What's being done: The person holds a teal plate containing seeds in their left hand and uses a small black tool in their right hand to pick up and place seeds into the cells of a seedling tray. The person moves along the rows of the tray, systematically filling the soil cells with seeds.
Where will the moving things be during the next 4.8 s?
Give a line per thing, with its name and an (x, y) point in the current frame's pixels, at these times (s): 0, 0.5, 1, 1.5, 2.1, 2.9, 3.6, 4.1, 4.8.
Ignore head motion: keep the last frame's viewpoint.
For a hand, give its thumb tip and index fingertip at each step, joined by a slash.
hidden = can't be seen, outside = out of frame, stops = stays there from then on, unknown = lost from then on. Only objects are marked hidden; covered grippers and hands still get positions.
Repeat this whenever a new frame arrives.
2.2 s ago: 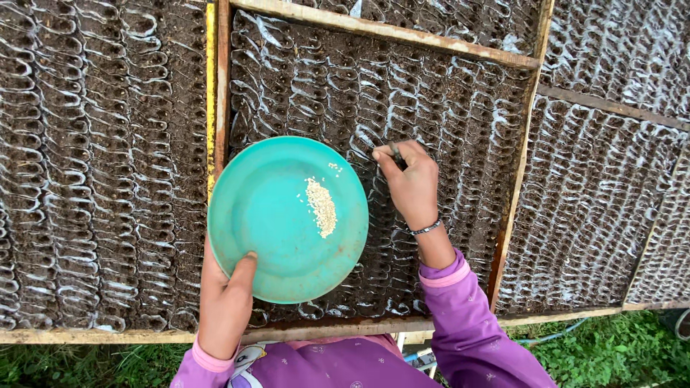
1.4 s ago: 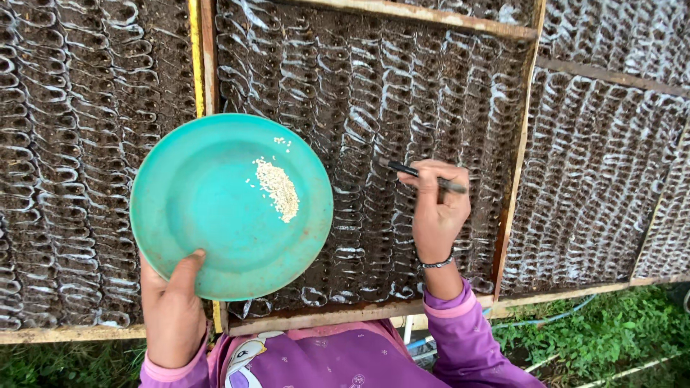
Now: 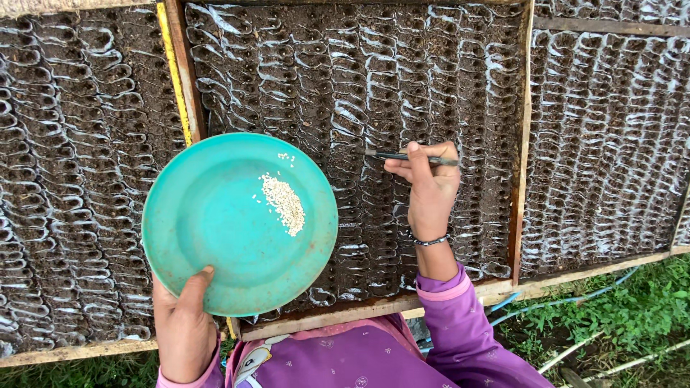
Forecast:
teal plate with seeds: (239, 224) (263, 216) (282, 192) (277, 184) (301, 169) (292, 154) (299, 143) (291, 131) (296, 131)
small black stick tool: (412, 157) (438, 118) (420, 77) (397, 119) (403, 105) (383, 74) (382, 71) (381, 44) (380, 65)
left hand: (207, 269)/(176, 232) (228, 253)/(201, 218) (244, 214)/(216, 195) (238, 207)/(210, 184) (262, 197)/(244, 160) (256, 186)/(236, 152) (263, 178)/(244, 144) (257, 167)/(238, 132) (261, 168)/(244, 130)
right hand: (416, 145)/(420, 155) (442, 106)/(444, 116) (420, 69)/(424, 75) (406, 129)/(384, 131) (382, 103)/(370, 102) (364, 76)/(362, 75) (364, 78)/(359, 83) (363, 48)/(361, 51) (354, 84)/(360, 80)

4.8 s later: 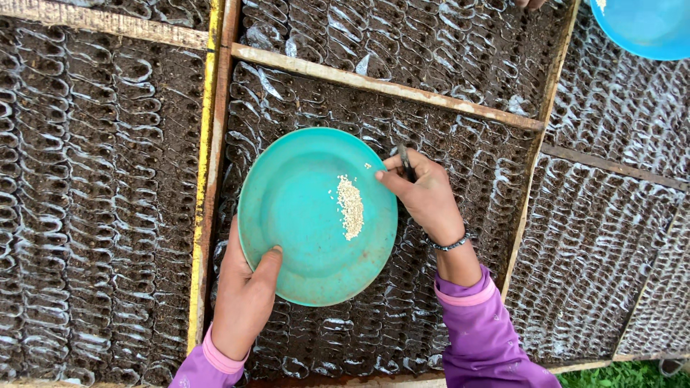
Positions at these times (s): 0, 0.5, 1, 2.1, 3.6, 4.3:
teal plate with seeds: (317, 217) (314, 218) (320, 223) (272, 225) (270, 231) (313, 214)
small black stick tool: (406, 165) (408, 175) (388, 183) (437, 166) (410, 178) (406, 172)
left hand: (275, 249)/(265, 204) (272, 250)/(260, 204) (276, 253)/(263, 204) (233, 263)/(206, 219) (229, 268)/(202, 222) (272, 246)/(251, 198)
right hand: (378, 175)/(385, 172) (384, 180)/(384, 180) (382, 181)/(378, 181) (428, 158)/(437, 164) (400, 178)/(395, 174) (374, 180)/(384, 155)

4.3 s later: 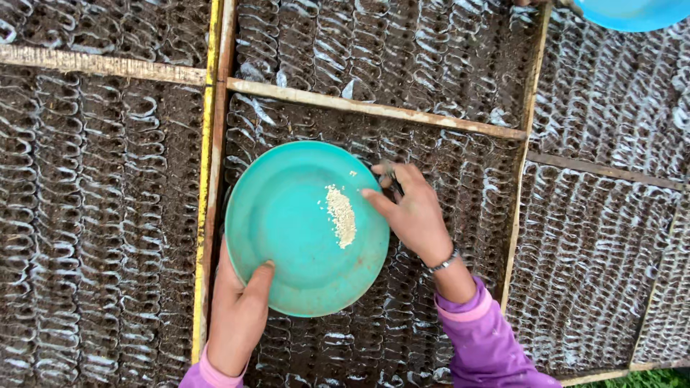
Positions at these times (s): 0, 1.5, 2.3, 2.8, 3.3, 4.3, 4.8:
teal plate with seeds: (307, 228) (267, 230) (267, 230) (277, 230) (294, 248) (299, 221) (322, 207)
small black stick tool: (395, 184) (344, 219) (346, 229) (354, 171) (378, 193) (401, 137) (386, 159)
left hand: (268, 260)/(248, 217) (298, 248)/(300, 239) (287, 243)/(292, 239) (220, 253)/(186, 230) (244, 273)/(220, 236) (259, 242)/(234, 210) (280, 232)/(266, 191)
right hand: (365, 193)/(373, 170) (317, 239)/(318, 240) (314, 240)/(311, 235) (327, 185)/(343, 168) (351, 196)/(361, 197) (384, 133)/(385, 132) (365, 184)/(379, 157)

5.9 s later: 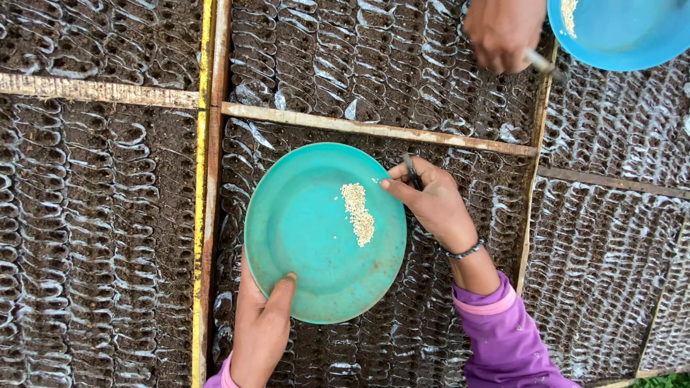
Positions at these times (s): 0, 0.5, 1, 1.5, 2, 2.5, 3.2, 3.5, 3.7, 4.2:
teal plate with seeds: (325, 233) (315, 223) (337, 232) (350, 225) (355, 235) (348, 235) (355, 257) (346, 265) (344, 266) (360, 289)
small black stick tool: (413, 172) (406, 147) (425, 175) (439, 163) (444, 174) (440, 169) (426, 199) (434, 188) (433, 187) (421, 227)
left hand: (289, 273)/(269, 226) (281, 266)/(255, 218) (302, 269)/(279, 220) (315, 262)/(296, 213) (319, 272)/(296, 219) (313, 273)/(295, 226) (318, 295)/(303, 243) (310, 302)/(294, 251) (307, 304)/(287, 250) (318, 319)/(300, 258)
right hand: (385, 184)/(389, 181) (392, 144)/(393, 139) (398, 183)/(401, 182) (424, 160)/(421, 149) (425, 174)/(417, 179) (421, 164)/(418, 162) (403, 203)/(409, 204) (417, 185)/(418, 185) (415, 184)/(416, 181) (395, 241)/(411, 224)

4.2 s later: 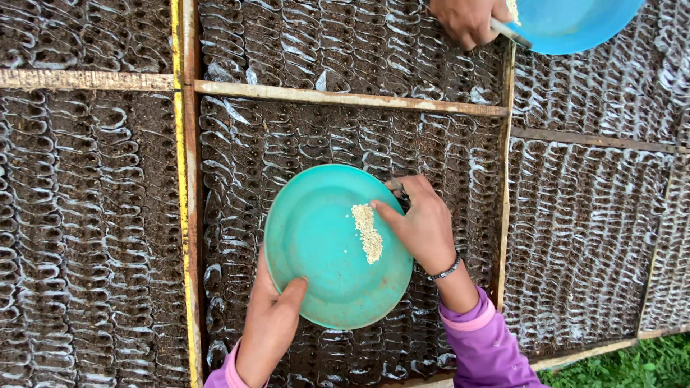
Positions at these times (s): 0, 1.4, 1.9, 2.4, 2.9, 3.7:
teal plate with seeds: (339, 246) (330, 256) (327, 254) (323, 251) (330, 259) (328, 265)
small black stick tool: (399, 190) (409, 196) (400, 207) (414, 179) (406, 200) (406, 202)
left hand: (301, 278)/(282, 223) (295, 294)/(280, 245) (291, 292)/(275, 239) (289, 288)/(269, 236) (295, 295)/(282, 245) (292, 301)/(279, 249)
right hand: (375, 205)/(389, 188) (386, 201)/(385, 202) (384, 207)/(382, 204) (400, 176)/(398, 170) (379, 209)/(386, 205) (390, 197)/(390, 196)

